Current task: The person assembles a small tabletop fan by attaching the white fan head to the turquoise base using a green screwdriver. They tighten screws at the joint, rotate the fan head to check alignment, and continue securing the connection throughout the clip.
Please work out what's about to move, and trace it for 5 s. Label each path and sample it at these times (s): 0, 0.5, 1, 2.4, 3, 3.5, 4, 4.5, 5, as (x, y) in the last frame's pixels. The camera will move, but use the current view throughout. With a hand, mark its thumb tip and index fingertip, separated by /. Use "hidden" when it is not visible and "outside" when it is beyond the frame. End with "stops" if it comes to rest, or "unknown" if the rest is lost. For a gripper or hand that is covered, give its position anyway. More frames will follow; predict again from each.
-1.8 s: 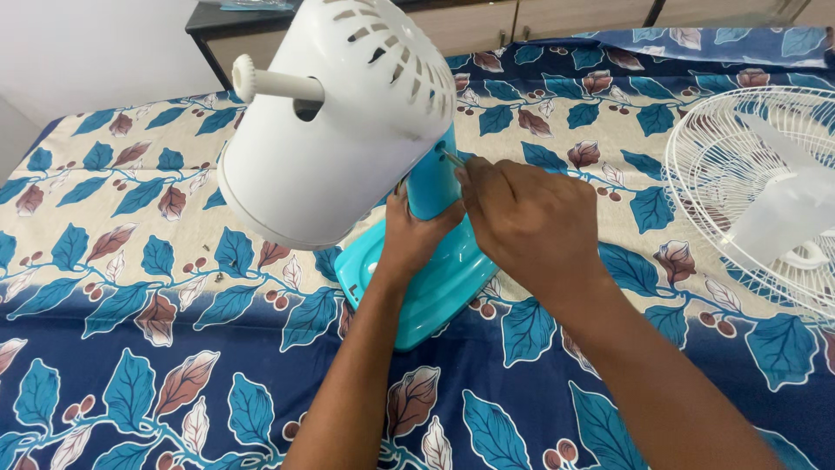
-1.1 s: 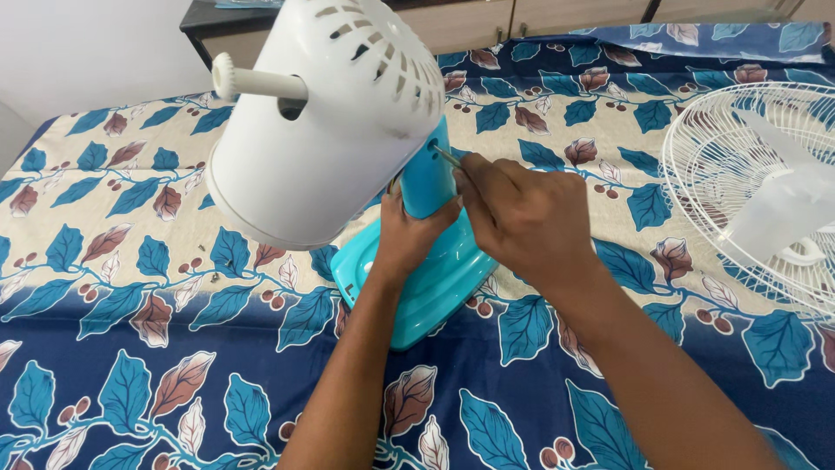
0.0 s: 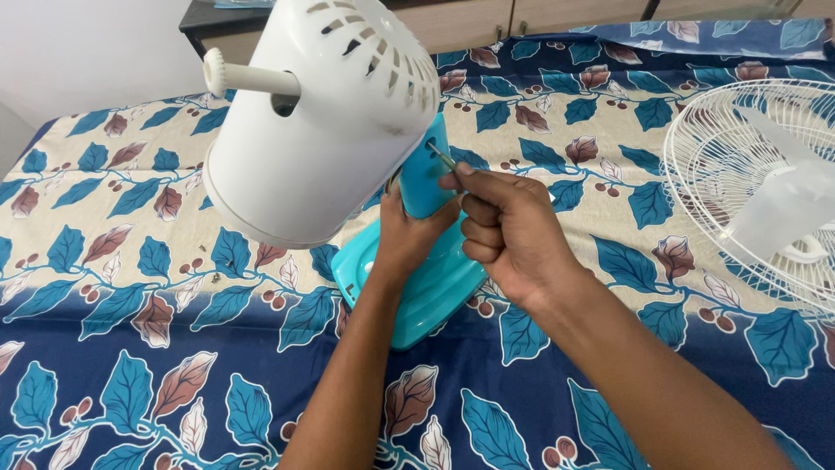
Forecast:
white and turquoise table fan body: (421, 171) (420, 173) (421, 172) (449, 174) (462, 160) (509, 183) (505, 204) stops
green screwdriver: (454, 168) (451, 157) (458, 166) (573, 206) (584, 207) (577, 207) stops
left hand: (459, 202)/(448, 182) (459, 201)/(447, 179) (458, 199)/(442, 176) (496, 169)/(430, 156) (510, 170)/(447, 147) (531, 245)/(532, 177) (504, 273)/(533, 193) (540, 217)/(477, 178) (541, 217)/(486, 171)
right hand: (469, 169)/(447, 188) (466, 170)/(471, 164) (457, 172)/(462, 172) (567, 199)/(553, 211) (574, 195)/(559, 209) (569, 196)/(555, 207) stops

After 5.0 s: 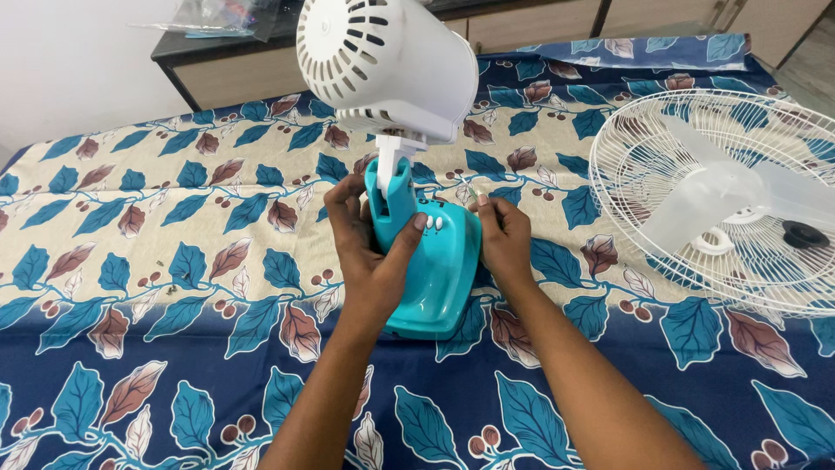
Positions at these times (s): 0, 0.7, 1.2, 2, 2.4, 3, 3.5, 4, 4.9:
white and turquoise table fan body: (391, 205) (387, 207) (359, 205) (350, 173) (406, 191) (367, 201) (388, 204) (368, 207) (351, 177)
green screwdriver: (493, 209) (491, 197) (457, 229) (510, 215) (506, 218) (498, 212) (466, 229) (388, 200) outside
left hand: (424, 219)/(370, 178) (422, 243)/(397, 207) (378, 261)/(390, 210) (387, 187)/(327, 155) (406, 190)/(380, 132) (386, 178)/(375, 133) (409, 185)/(393, 146) (405, 197)/(404, 167) (394, 211)/(383, 165)
right hand: (481, 199)/(470, 212) (479, 192)/(486, 180) (415, 253)/(425, 197) (496, 199)/(488, 206) (487, 203)/(484, 211) (483, 205)/(482, 207) (397, 267)/(474, 174) (327, 262)/(278, 124) outside

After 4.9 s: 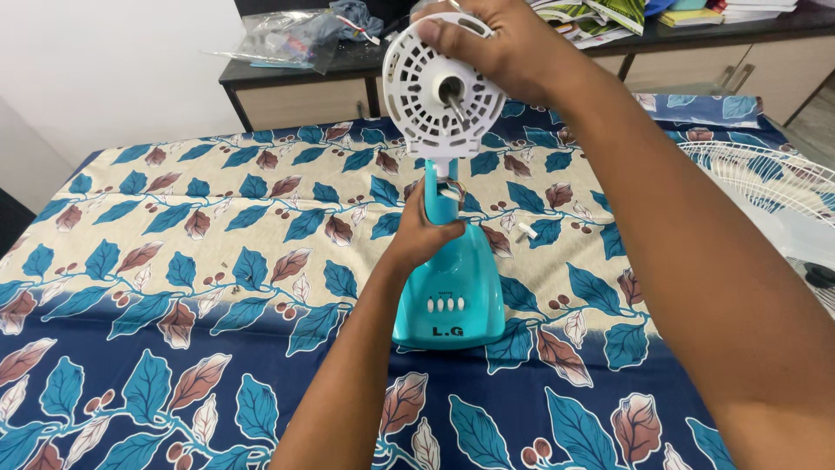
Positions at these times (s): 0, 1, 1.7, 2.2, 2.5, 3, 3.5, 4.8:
green screwdriver: (459, 8) (478, 16) (477, 18) (480, 15) (482, 14) (481, 19) (485, 25) hidden
left hand: (463, 225)/(456, 184) (464, 191)/(444, 185) (457, 190)/(440, 192) (454, 187)/(444, 191) (453, 196)/(441, 188) (448, 187)/(441, 187) (447, 183)/(416, 184) (444, 183)/(406, 150)
right hand: (427, 39)/(419, 24) (432, 47)/(423, 19) (433, 51)/(424, 18) (430, 47)/(435, 41) (435, 44)/(425, 20) (434, 50)/(442, 45) (436, 54)/(443, 44) (434, 56)/(448, 56)

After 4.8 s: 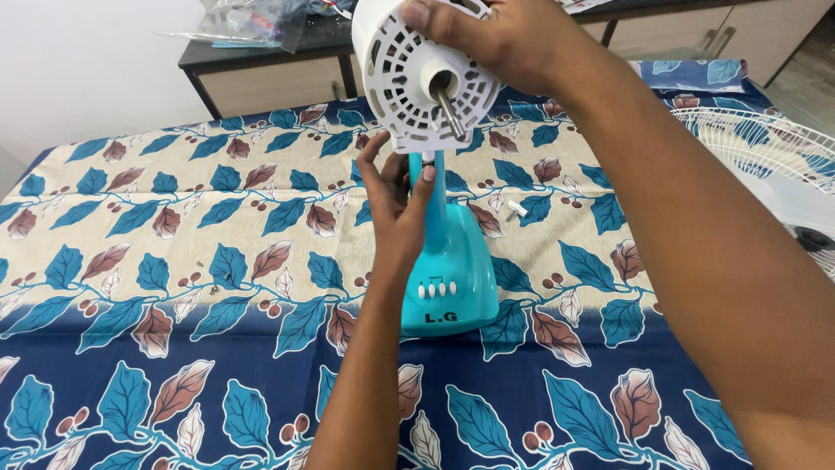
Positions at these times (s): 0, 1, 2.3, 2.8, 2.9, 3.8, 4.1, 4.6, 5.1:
white and turquoise table fan body: (431, 176) (426, 176) (467, 185) (460, 155) (457, 160) (410, 164) (406, 269) (406, 296) (419, 291)
green screwdriver: hidden hidden (521, 217) (528, 203) (527, 208) (603, 156) (572, 220) (540, 227) (563, 180)
left hand: (429, 171)/(385, 136) (420, 169)/(379, 137) (509, 113)/(394, 22) (491, 128)/(376, 63) (488, 134)/(369, 75) (275, 223)/(167, 250) (262, 352)/(240, 358) (309, 388)/(261, 386) (404, 348)/(386, 279)
right hand: (411, 26)/(426, 27) (423, 38)/(415, 30) (522, 220)/(521, 205) (515, 207)/(522, 200) (508, 206)/(516, 202) (553, 197)/(592, 126) (546, 262)/(572, 159) (526, 270)/(531, 179) (533, 191)/(533, 196)

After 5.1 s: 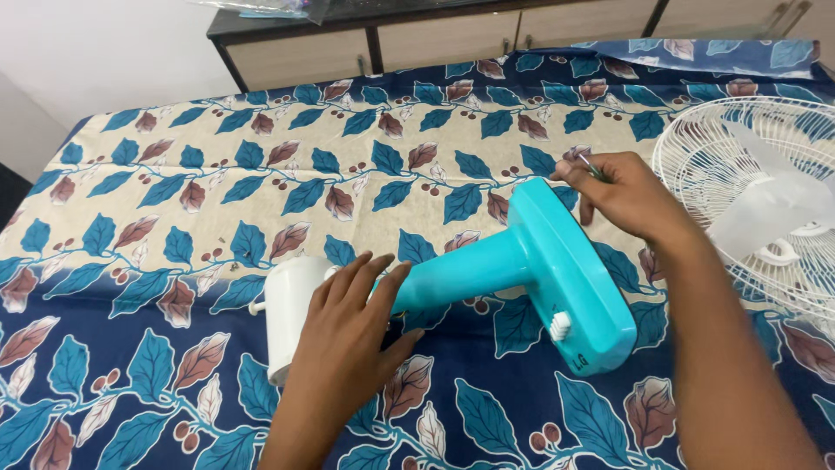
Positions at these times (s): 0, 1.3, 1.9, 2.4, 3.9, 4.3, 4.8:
white and turquoise table fan body: (433, 282) (422, 293) (410, 278) (394, 257) (383, 274) stops
green screwdriver: (594, 170) (553, 212) (607, 123) (393, 205) (363, 234) (355, 230) hidden
screw with white plastic knob: hidden (538, 205) (562, 123) (401, 210) (352, 213) hidden hidden
left hand: (415, 337)/(400, 269) (388, 327)/(381, 270) (377, 317)/(369, 268) (369, 294)/(353, 255) (376, 294)/(351, 264) (377, 294)/(352, 262) (378, 293)/(355, 258)
right hand: (560, 181)/(560, 185) (542, 220)/(537, 205) (558, 143)/(556, 123) (410, 202)/(404, 200) (358, 263)/(364, 248) (356, 250)/(346, 237) (354, 252)/(378, 226)

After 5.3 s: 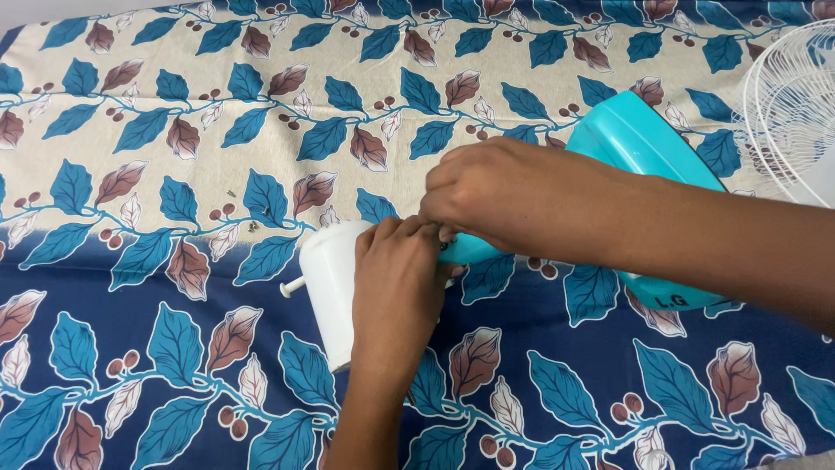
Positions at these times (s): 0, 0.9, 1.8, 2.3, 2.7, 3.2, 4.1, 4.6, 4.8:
white and turquoise table fan body: (470, 248) (475, 237) (478, 215) (472, 213) (471, 213) (476, 214) (504, 236) (514, 237) (500, 240)
green screwdriver: hidden (389, 198) (363, 198) (362, 213) (362, 212) (362, 201) (422, 218) (570, 178) (513, 185)
screw with white plastic knob: hidden hidden (455, 201) (467, 239) hidden hidden (456, 239) (468, 245) (464, 236)
left hand: (458, 269)/(440, 236) (412, 205)/(418, 204) (356, 203)/(362, 173) (360, 202)/(363, 181) (361, 204)/(363, 180) (355, 212)/(360, 189) (422, 235)/(415, 234) (467, 246)/(454, 197) (456, 245)/(454, 222)
right hand: (464, 223)/(438, 215) (467, 213)/(439, 195) (490, 196)/(454, 193) (514, 234)/(472, 225) (494, 233)/(484, 212) (496, 235)/(481, 226) (460, 259)/(456, 228) (554, 188)/(541, 173) (503, 245)/(498, 203)

